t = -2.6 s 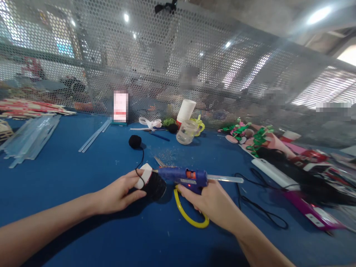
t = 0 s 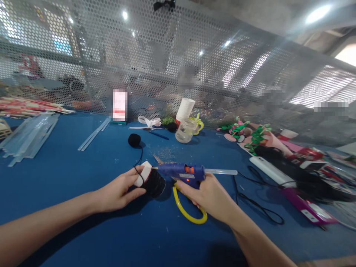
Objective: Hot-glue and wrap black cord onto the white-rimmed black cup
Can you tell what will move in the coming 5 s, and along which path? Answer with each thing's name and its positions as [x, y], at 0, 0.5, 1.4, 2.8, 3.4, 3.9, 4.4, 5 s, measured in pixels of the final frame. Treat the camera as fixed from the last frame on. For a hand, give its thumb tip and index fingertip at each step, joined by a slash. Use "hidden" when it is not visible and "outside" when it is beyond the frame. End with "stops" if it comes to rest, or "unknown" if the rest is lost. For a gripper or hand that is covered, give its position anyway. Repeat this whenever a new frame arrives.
white-rimmed black cup: [150, 179] [150, 180] [149, 180] [147, 171] [149, 176] [144, 187] [153, 185] [154, 189]
blue hot glue gun: [186, 173] [187, 174] [187, 173] [185, 150] [182, 155] [188, 158] stops
left hand: [144, 189]/[143, 194] [144, 190]/[144, 195] [144, 189]/[144, 193] [142, 180]/[145, 181] [144, 186]/[144, 190] [146, 193]/[149, 190] [148, 193]/[150, 192] [149, 196]/[153, 192]
right hand: [179, 181]/[185, 191] [178, 183]/[187, 194] [178, 184]/[183, 194] [177, 151]/[180, 159] [177, 153]/[179, 154] [131, 175]/[140, 184] [158, 165]/[161, 168] [162, 168]/[164, 172]

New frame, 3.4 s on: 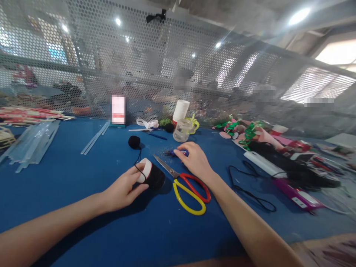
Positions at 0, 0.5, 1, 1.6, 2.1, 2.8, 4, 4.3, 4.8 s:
white-rimmed black cup: [151, 174] [147, 184] [155, 182] [156, 185] [158, 186] [159, 186] [154, 183] stops
left hand: [146, 184]/[146, 187] [149, 190]/[151, 187] [150, 188]/[152, 188] [152, 192]/[155, 189] [152, 196]/[158, 193] [151, 197]/[161, 190] [153, 187]/[152, 191] stops
right hand: [176, 151]/[177, 152] [134, 174]/[143, 181] [158, 162]/[162, 165] [162, 165]/[165, 169] [161, 165]/[164, 169] [160, 163]/[163, 171] [158, 171]/[159, 176] stops

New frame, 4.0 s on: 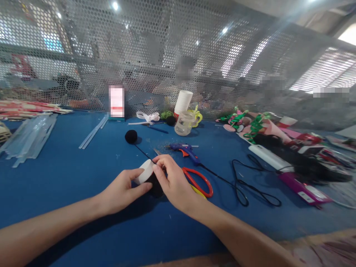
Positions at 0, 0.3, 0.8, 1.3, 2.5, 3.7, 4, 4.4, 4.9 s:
white-rimmed black cup: [152, 178] [152, 178] [152, 178] [151, 177] [153, 171] [148, 168] stops
blue hot glue gun: [186, 149] [186, 149] [186, 149] [186, 149] [182, 145] [180, 168] [180, 171] [180, 172] [182, 167]
left hand: [152, 182]/[151, 186] [153, 184]/[152, 188] [152, 183]/[151, 186] [151, 180]/[149, 184] [145, 174]/[144, 180] [145, 169]/[142, 176] [146, 169]/[145, 175] [146, 169]/[146, 173] [145, 172]/[150, 166]
right hand: [158, 166]/[158, 171] [157, 166]/[156, 170] [158, 166]/[158, 170] [156, 168]/[156, 172] [186, 153]/[186, 148] [174, 175]/[173, 178] [173, 178]/[175, 182] [174, 177]/[172, 179] [176, 174]/[176, 180]

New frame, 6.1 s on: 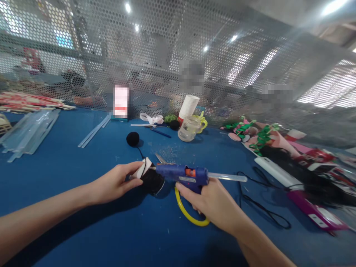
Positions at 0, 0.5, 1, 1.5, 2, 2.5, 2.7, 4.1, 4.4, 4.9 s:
blue hot glue gun: [186, 174] [186, 174] [186, 178] [188, 170] [188, 170] [189, 172] [190, 173] [185, 180] [181, 184] [188, 170]
left hand: [144, 180]/[150, 174] [144, 180]/[150, 175] [143, 180]/[146, 177] [144, 180]/[147, 178] [143, 181]/[146, 179] [143, 183]/[145, 183] [143, 184]/[146, 182] [143, 182]/[143, 182] [143, 183]/[144, 182] [143, 182]/[145, 181]
right hand: [178, 183]/[185, 195] [178, 182]/[182, 193] [178, 185]/[180, 193] [178, 179]/[187, 190] [179, 179]/[190, 193] [181, 182]/[195, 198] [181, 182]/[196, 200] [178, 188]/[179, 194] [175, 192]/[179, 199] [180, 180]/[187, 194]

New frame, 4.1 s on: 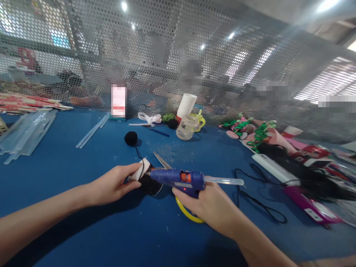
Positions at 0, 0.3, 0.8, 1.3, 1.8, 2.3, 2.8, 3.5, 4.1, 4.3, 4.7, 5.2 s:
white-rimmed black cup: [147, 178] [146, 177] [148, 176] [148, 177] [151, 179] [153, 185] [152, 183] [151, 186] stops
blue hot glue gun: [183, 179] [179, 182] [186, 169] [186, 158] [187, 154] [194, 158] stops
left hand: [142, 181]/[141, 181] [142, 182]/[142, 181] [142, 181]/[144, 180] [141, 181]/[142, 179] [142, 187]/[152, 178] [143, 190]/[155, 186] [145, 185]/[141, 188] [145, 185]/[144, 186] [146, 187]/[147, 187] [146, 188]/[148, 188] [145, 187]/[148, 186] [148, 198]/[147, 190]
right hand: [176, 186]/[178, 192] [173, 190]/[177, 197] [178, 178]/[186, 192] [179, 169]/[184, 180] [185, 155]/[189, 164] [139, 161]/[153, 176] [161, 157]/[157, 163] [160, 164]/[159, 167] [163, 164]/[163, 167] [163, 164]/[165, 169] [164, 162]/[163, 169] [163, 164]/[162, 172]

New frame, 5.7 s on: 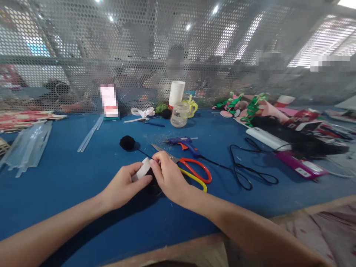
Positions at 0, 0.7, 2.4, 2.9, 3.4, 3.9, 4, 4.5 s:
white-rimmed black cup: [148, 175] [150, 173] [150, 176] [152, 174] [150, 169] [147, 165] stops
blue hot glue gun: [185, 142] [185, 142] [185, 142] [185, 142] [179, 142] [178, 131] [177, 133] [174, 157]
ball of black cord: [127, 143] [127, 143] hidden [125, 121] stops
left hand: [151, 176]/[150, 177] [150, 177]/[147, 180] [146, 177]/[143, 178] [146, 175]/[144, 177] [145, 171]/[143, 177] [143, 166]/[142, 172] [143, 166]/[142, 172] [144, 168]/[145, 171]

